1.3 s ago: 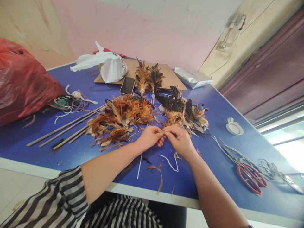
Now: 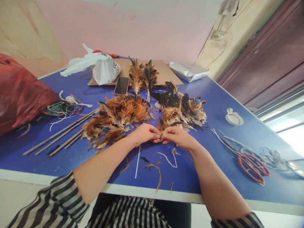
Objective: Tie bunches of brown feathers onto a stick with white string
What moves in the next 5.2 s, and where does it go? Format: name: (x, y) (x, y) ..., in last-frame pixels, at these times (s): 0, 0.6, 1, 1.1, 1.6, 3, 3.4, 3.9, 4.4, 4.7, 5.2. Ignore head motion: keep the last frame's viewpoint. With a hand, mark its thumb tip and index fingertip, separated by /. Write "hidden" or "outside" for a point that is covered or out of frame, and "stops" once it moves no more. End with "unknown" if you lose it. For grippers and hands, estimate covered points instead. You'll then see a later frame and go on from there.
small bunch of brown feathers: (161, 131) (160, 132) (160, 133) (160, 134) (160, 136) (161, 133) (161, 133) (163, 128) (163, 128) (161, 122) (156, 117)
left hand: (164, 138)/(161, 136) (162, 135)/(159, 135) (162, 135)/(158, 134) (161, 134)/(158, 134) (160, 135)/(161, 135) (158, 131)/(160, 133) (158, 131)/(160, 133) (155, 130)/(156, 131) (154, 130)/(155, 132) (158, 124)/(157, 128) (160, 130)/(160, 128)
right hand: (162, 136)/(162, 139) (163, 132)/(160, 129) (162, 136)/(162, 137) (163, 138)/(163, 139) (162, 134)/(161, 134) (163, 132)/(162, 130) (162, 133)/(162, 133) (170, 129)/(171, 130) (171, 130)/(170, 131) (168, 129)/(167, 129) (166, 130)/(163, 127)

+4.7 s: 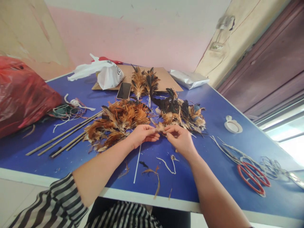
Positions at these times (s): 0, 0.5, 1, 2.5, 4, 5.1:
small bunch of brown feathers: (161, 128) (156, 123) (142, 119) (146, 118) (170, 118) (174, 123)
left hand: (158, 130)/(157, 133) (160, 135)/(160, 133) (138, 129)/(133, 128) (163, 131)/(164, 130) (176, 108)/(174, 111) (182, 113)/(182, 116)
right hand: (167, 134)/(166, 135) (166, 136)/(163, 132) (179, 125)/(180, 120) (186, 126)/(186, 127) (186, 128)/(183, 124) (184, 125)/(183, 126)

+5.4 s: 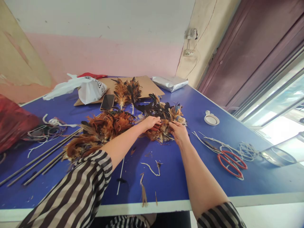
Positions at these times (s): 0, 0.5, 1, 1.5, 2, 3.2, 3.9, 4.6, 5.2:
small bunch of brown feathers: (154, 129) (154, 130) (156, 131) (158, 134) (159, 129) (154, 132) (148, 131) (145, 131) (144, 131)
tuft of tan feathers: hidden hidden (181, 115) (181, 116) (178, 116) (160, 130) (153, 131) hidden hidden
left hand: (160, 117)/(162, 122) (162, 117)/(162, 123) (161, 120)/(162, 121) (158, 130)/(158, 130) (164, 128)/(169, 136) (154, 132)/(154, 133) (146, 136)/(147, 136) (146, 139)/(144, 140) (147, 141)/(146, 142)
right hand: (169, 122)/(168, 124) (165, 125)/(166, 128) (183, 116)/(183, 117) (182, 116)/(183, 118) (179, 117)/(179, 116) (161, 124)/(161, 124) (156, 126)/(158, 128) (149, 130)/(151, 133) (148, 131)/(151, 134)

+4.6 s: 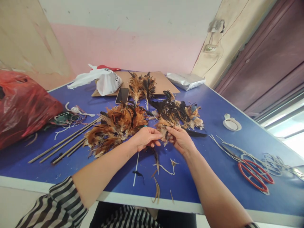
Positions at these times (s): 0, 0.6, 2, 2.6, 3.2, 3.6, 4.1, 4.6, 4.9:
small bunch of brown feathers: (162, 128) (162, 128) (161, 128) (158, 121) (161, 126) (159, 124) (148, 120) (159, 125) (159, 126)
left hand: (164, 136)/(160, 138) (165, 138)/(163, 140) (168, 141)/(165, 145) (160, 130)/(161, 130) (170, 138)/(170, 138) (164, 134)/(164, 134) (157, 128)/(158, 128) (164, 135)/(164, 138) (163, 134)/(164, 137)
right hand: (168, 128)/(169, 131) (166, 129)/(169, 132) (167, 127)/(167, 131) (179, 121)/(177, 121) (167, 125)/(164, 125) (172, 122)/(162, 124) (171, 125)/(172, 128) (161, 130)/(164, 134) (162, 130)/(163, 132)

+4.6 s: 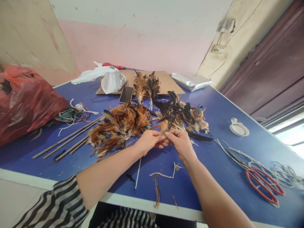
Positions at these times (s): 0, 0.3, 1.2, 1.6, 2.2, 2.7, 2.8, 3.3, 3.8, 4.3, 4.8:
small bunch of brown feathers: (164, 127) (164, 128) (161, 121) (160, 121) (139, 103) (141, 101) (142, 100) (156, 133) (162, 135) (165, 131) (164, 121)
long dark feather: (161, 162) (161, 162) (161, 162) (161, 162) (161, 162) (129, 153) (136, 148) (166, 135) (167, 132) (169, 131) (167, 120)
left hand: (169, 137)/(168, 140) (168, 137)/(168, 139) (165, 132)/(169, 132) (164, 130)/(166, 132) (147, 114)/(147, 115) (145, 115)/(146, 115) (146, 115)/(147, 115) (157, 139)/(156, 140) (160, 144)/(159, 145) (160, 143)/(159, 142) (161, 133)/(162, 133)
right hand: (166, 132)/(168, 137) (167, 132)/(167, 134) (166, 134)/(166, 137) (162, 137)/(161, 139) (158, 142)/(153, 140) (140, 155)/(138, 157) (150, 150)/(147, 151) (172, 136)/(172, 139) (171, 133)/(170, 134) (174, 128)/(174, 128) (163, 130)/(164, 133)

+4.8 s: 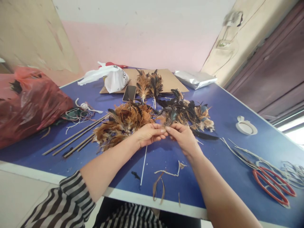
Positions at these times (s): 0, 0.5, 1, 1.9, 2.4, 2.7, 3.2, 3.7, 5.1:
small bunch of brown feathers: (168, 119) (171, 119) (172, 120) (177, 130) (153, 103) (158, 108) (158, 110) (157, 108) (177, 106)
left hand: (165, 132)/(166, 131) (167, 131)/(168, 131) (169, 134)/(169, 134) (168, 140)/(166, 143) (155, 119)/(157, 118) (161, 124)/(162, 123) (161, 125)/(162, 124) (160, 125)/(161, 124) (178, 117)/(180, 116)
right hand: (168, 128)/(169, 132) (169, 126)/(171, 131) (168, 128)/(170, 133) (189, 120)/(189, 121) (195, 123)/(195, 122) (191, 127)/(191, 128) (188, 127)/(189, 127) (194, 128)/(193, 125) (193, 124)/(195, 125)

